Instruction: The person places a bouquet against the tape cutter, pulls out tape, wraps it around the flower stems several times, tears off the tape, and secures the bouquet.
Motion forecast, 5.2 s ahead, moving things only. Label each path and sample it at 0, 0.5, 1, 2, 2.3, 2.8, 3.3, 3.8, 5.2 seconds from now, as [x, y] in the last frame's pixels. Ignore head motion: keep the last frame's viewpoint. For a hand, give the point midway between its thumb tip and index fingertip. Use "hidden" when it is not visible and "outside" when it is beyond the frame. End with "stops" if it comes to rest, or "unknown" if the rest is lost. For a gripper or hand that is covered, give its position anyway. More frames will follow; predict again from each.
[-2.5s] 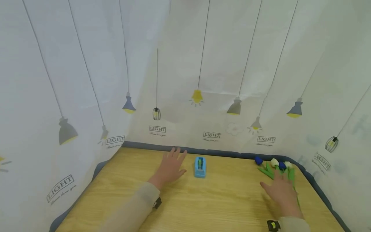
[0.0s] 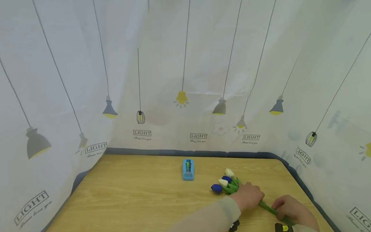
bouquet of blue and white tulips: [239, 191] [236, 191] [236, 187] [200, 182] [183, 186] [169, 188] [168, 186] [169, 187] [173, 189]
left hand: [256, 197] [252, 196] [252, 191] [216, 182] [199, 182] [186, 182] [184, 182] [185, 184] [184, 166]
right hand: [272, 209] [269, 208] [263, 202] [227, 191] [213, 189] [200, 187] [199, 186] [199, 187] [199, 183]

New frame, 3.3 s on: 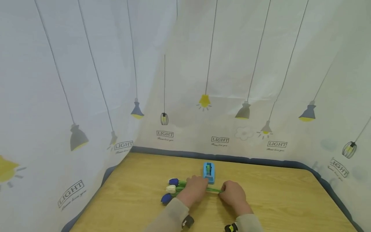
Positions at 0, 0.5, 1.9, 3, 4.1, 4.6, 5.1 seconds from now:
left hand: [205, 185] [205, 187] [204, 169] stops
right hand: [220, 191] [220, 191] [219, 187] [209, 173] [210, 171] [210, 173] [211, 175]

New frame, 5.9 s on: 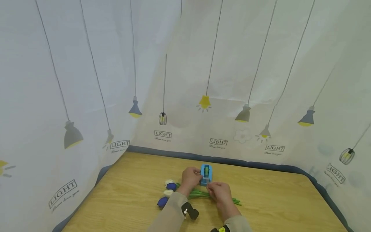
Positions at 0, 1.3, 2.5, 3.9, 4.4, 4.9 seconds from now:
right hand: [207, 180] [208, 191] [207, 193] [215, 188] [219, 194] [218, 195]

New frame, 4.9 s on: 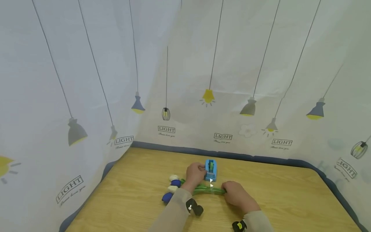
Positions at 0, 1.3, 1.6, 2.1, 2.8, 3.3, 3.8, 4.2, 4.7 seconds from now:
bouquet of blue and white tulips: [195, 188] [194, 186] [191, 183] [195, 174] [195, 171] stops
left hand: [206, 166] [204, 161] [207, 175] [211, 190] [207, 174] [204, 168] [202, 171] [202, 172] [203, 168]
right hand: [223, 190] [219, 188] [219, 187] [220, 182] [218, 180] [218, 181] stops

